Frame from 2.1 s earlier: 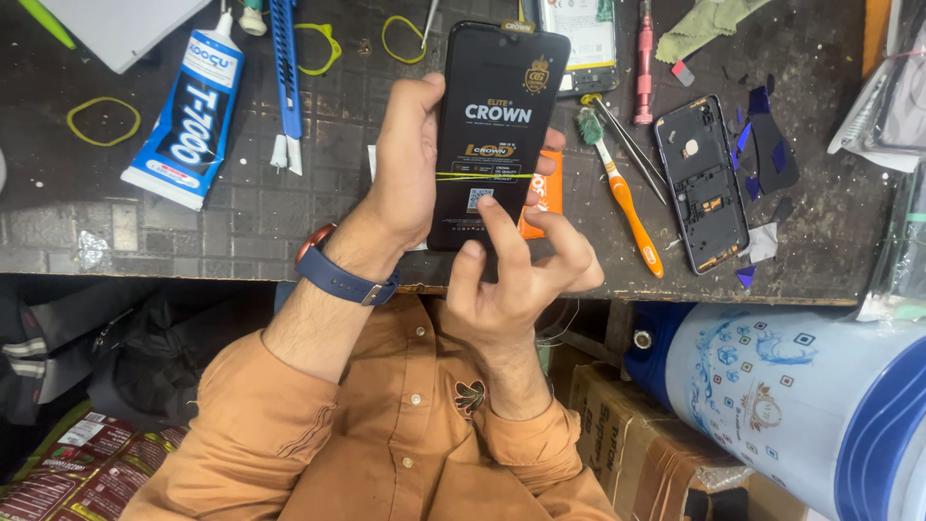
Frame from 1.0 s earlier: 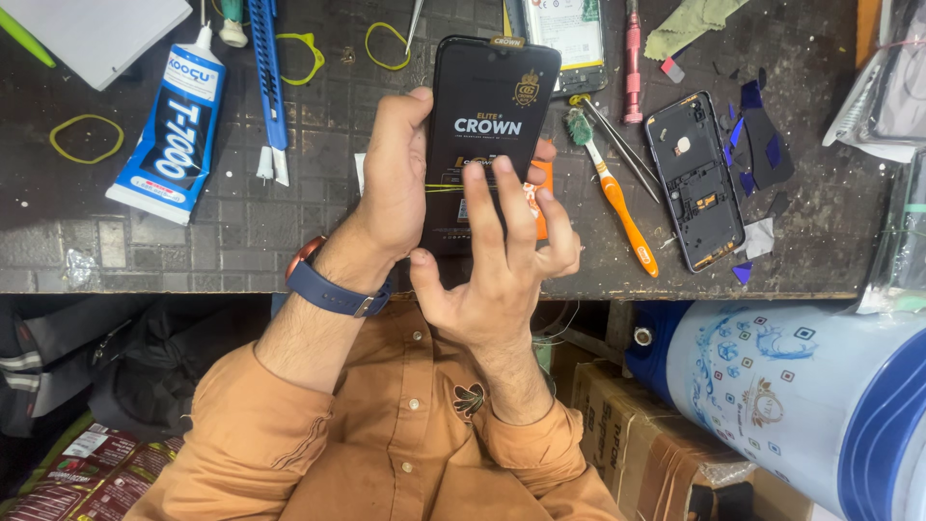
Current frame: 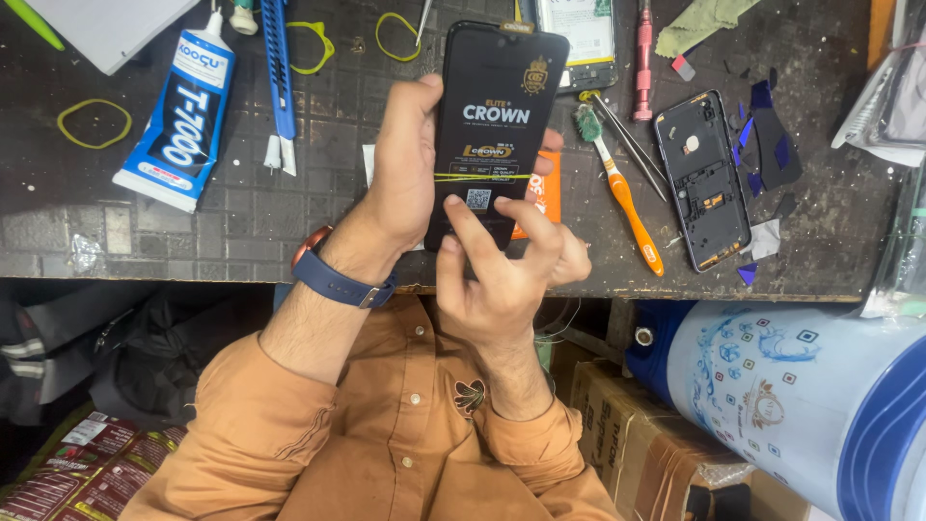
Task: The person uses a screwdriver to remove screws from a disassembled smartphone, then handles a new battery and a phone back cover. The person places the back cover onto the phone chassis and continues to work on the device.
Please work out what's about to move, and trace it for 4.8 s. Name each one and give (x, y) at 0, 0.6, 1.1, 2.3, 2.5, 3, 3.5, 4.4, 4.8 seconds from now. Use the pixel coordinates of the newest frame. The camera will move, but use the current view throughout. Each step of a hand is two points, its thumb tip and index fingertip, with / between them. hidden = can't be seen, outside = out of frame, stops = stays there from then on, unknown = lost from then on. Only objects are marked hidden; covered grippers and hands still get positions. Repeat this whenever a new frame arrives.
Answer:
right hand: (453, 239)/(451, 208) (505, 232)/(500, 208) (504, 148)/(571, 73) (529, 211)/(521, 162) (481, 216)/(506, 149) (478, 214)/(512, 152) (467, 214)/(499, 161) (474, 217)/(513, 166) (502, 219)/(524, 165)

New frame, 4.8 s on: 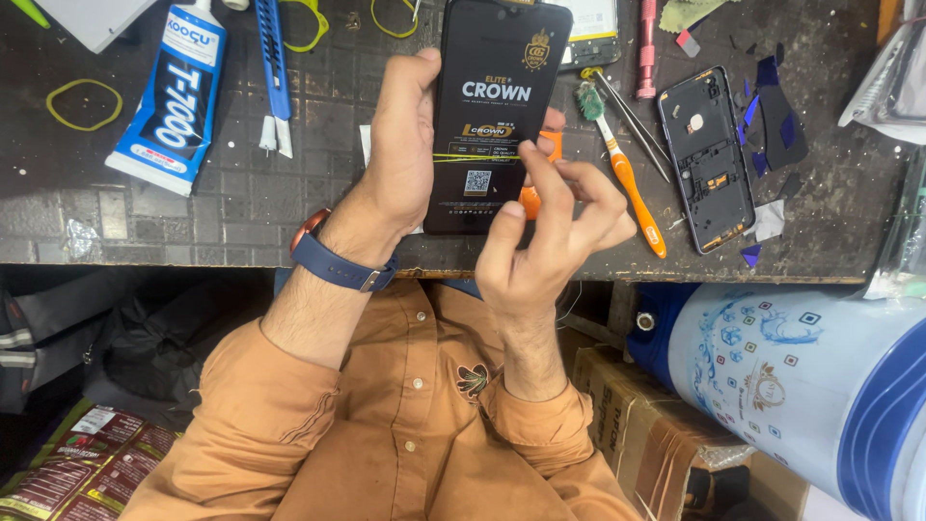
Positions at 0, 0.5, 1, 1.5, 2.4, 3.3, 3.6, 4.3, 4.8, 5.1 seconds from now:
black smartphone: (495, 116) (489, 110) (481, 104) (483, 110) (485, 130) (483, 134) (480, 136) (482, 136) (491, 129) (486, 123)
yellow rubber band: (477, 156) (479, 154) (476, 146) (477, 153) (486, 178) (484, 182) (482, 182) (484, 181) (494, 177) (485, 166)
left hand: (429, 57)/(532, 74) (418, 44)/(533, 75) (401, 33)/(527, 65) (409, 39)/(532, 65) (503, 99)/(518, 108) (503, 101)/(517, 100) (500, 101)/(515, 102) (502, 98)/(520, 95) (512, 100)/(524, 92) (514, 102)/(531, 79)
right hand: (507, 202)/(530, 148) (521, 217)/(584, 123) (512, 203)/(554, 116) (526, 195)/(564, 139) (548, 158)/(541, 146) (540, 156)/(532, 153) (539, 153)/(529, 152) (543, 156)/(533, 148) (567, 144)/(566, 127) (524, 131)/(581, 60)

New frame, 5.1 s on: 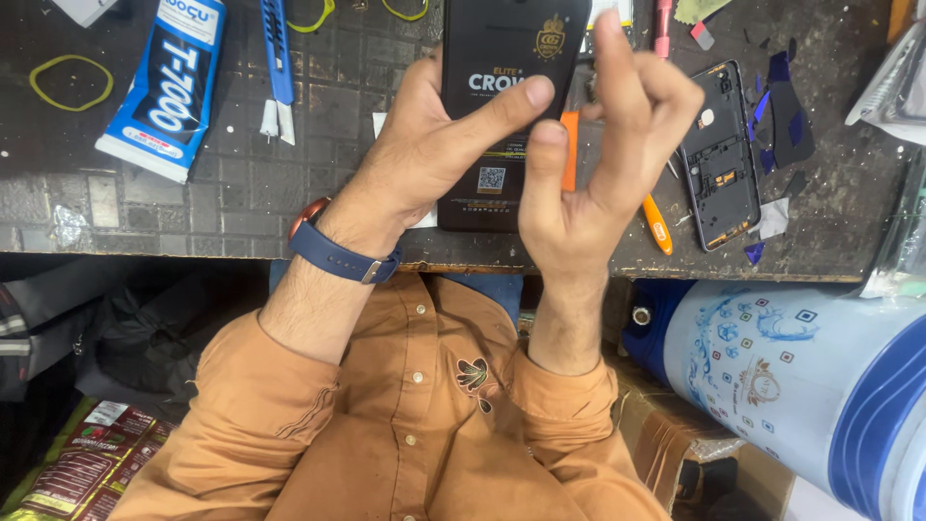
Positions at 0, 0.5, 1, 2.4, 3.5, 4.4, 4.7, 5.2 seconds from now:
yellow rubber band: (502, 155) (494, 155) (475, 156) (497, 153) (491, 160) (484, 160) (487, 159) (499, 155)
left hand: (536, 87)/(553, 63) (472, 26)/(558, 67) (445, 18)/(543, 27) outside/(552, 49) (459, 11)/(551, 59) (455, 24)/(547, 48) (454, 17)/(550, 67) (441, 13)/(556, 56)
right hand: (547, 119)/(612, 44) (567, 134)/(568, 44) (510, 147)/(524, 35) (510, 193)/(602, 153) (544, 150)/(564, 57) (528, 153)/(533, 50) (524, 153)/(534, 63) (551, 178)/(563, 146)

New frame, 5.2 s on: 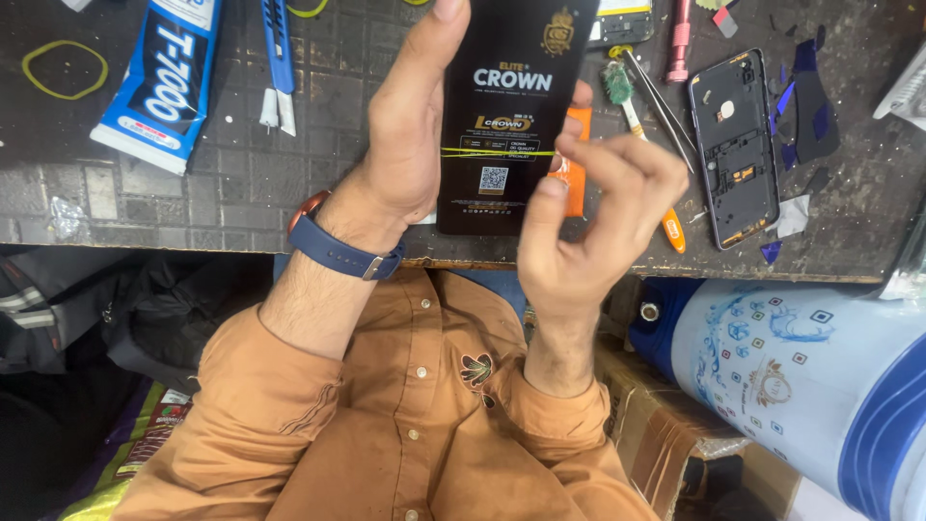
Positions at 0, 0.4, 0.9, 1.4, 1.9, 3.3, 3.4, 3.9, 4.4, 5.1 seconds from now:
black smartphone: (511, 103) (499, 97) (505, 106) (476, 86) (445, 63) (405, 73) (405, 84) (449, 111) (480, 162) (496, 158)
yellow rubber band: (498, 152) (483, 137) (462, 152) (458, 153) (466, 251) (590, 56) stops
left hand: (434, 1)/(559, 46) (470, 101)/(552, 37) (470, 126)/(554, 59) (448, 81)/(533, 23) (401, 36)/(474, 2) (348, 66)/(426, 25) (350, 61)/(444, 25) (468, 116)/(525, 49) (486, 171)/(499, 144) (500, 162)/(528, 94)
right hand: (552, 176)/(565, 143) (498, 152)/(498, 134) (500, 156)/(505, 134) (476, 210)/(496, 192) (454, 289)/(470, 278) (443, 172)/(480, 131) (447, 164)/(489, 145) (476, 204)/(477, 185) (499, 302)/(529, 287) (512, 261)/(535, 243)

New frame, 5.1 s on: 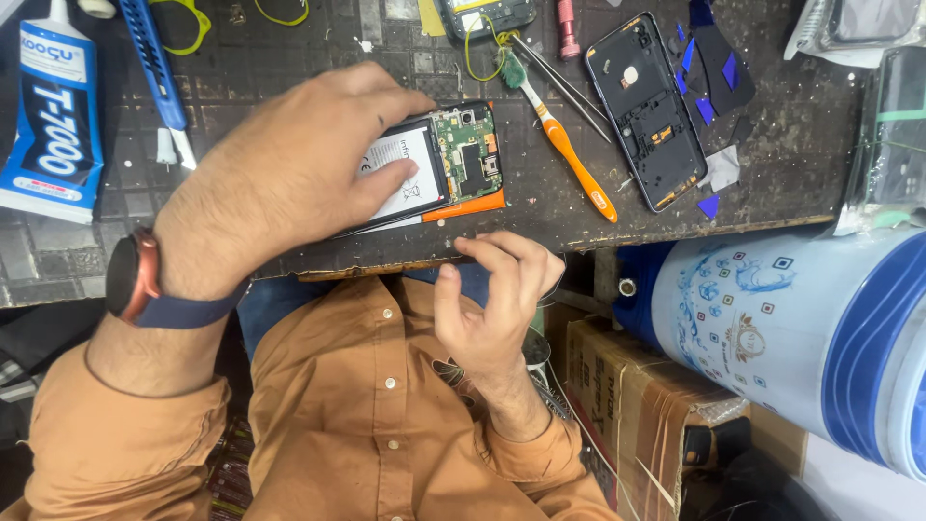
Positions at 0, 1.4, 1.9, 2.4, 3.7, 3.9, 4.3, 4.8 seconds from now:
black plastic motherboard cover: (655, 136) (679, 130) (734, 116) (775, 151) (469, 155) (459, 161) stops
left hand: (409, 172)/(422, 102) (408, 239)/(423, 111) (408, 242)/(428, 115) (406, 237)/(422, 116) (402, 243)/(423, 123) (400, 243)/(424, 124) (402, 240)/(422, 118) (401, 239)/(434, 122)
right hand: (448, 263)/(463, 242) (682, 139)/(692, 107) (745, 121)/(766, 110) (742, 161)/(781, 143) (471, 175)/(491, 103) (467, 182)/(484, 109) (468, 182)/(483, 113) (461, 179)/(477, 109)

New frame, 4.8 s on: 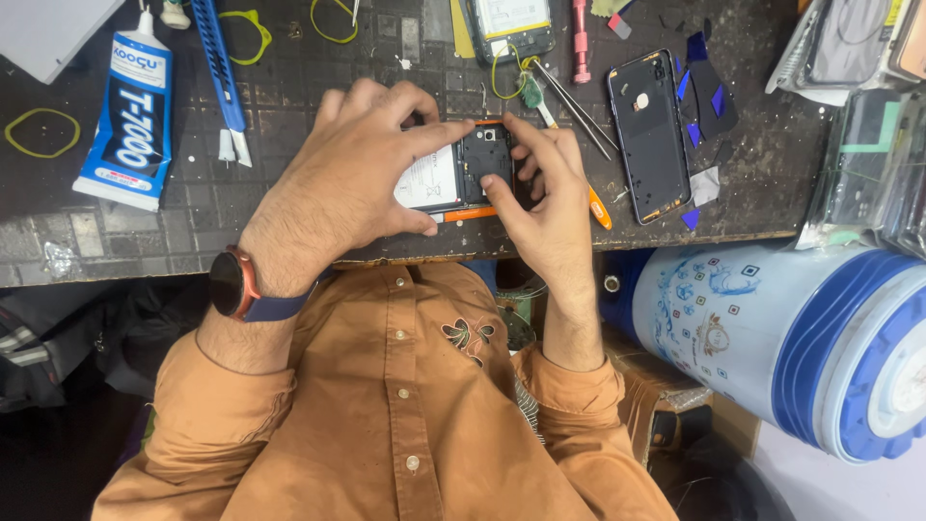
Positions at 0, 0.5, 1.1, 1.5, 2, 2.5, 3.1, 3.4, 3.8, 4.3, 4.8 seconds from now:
black smartphone: (431, 168) (436, 172) (439, 169) (434, 172) (443, 169) (450, 176) (457, 178) (460, 177) (463, 192) (456, 165) (443, 166)
black plastic motherboard cover: (486, 164) (485, 167) (485, 166) (484, 168) (490, 167) (499, 173) (505, 175) (510, 168) (515, 181) (507, 162) (498, 161)
left hand: (428, 233)/(470, 130) (428, 229)/(466, 132) (453, 219)/(453, 114) (448, 219)/(445, 126) (452, 214)/(460, 121) (467, 212)/(468, 130) (498, 163)/(491, 139) (483, 155)/(479, 131) (480, 158)/(472, 131) (502, 132)/(497, 119) (488, 135)/(477, 124)
right hand: (486, 181)/(507, 119) (490, 186)/(510, 142) (492, 189)/(507, 144) (501, 193)/(515, 141) (503, 200)/(520, 143) (498, 166)/(518, 150) (528, 169)/(527, 159) (538, 180)/(541, 141) (538, 214)/(543, 194) (512, 196)/(528, 180) (504, 197)/(528, 174)

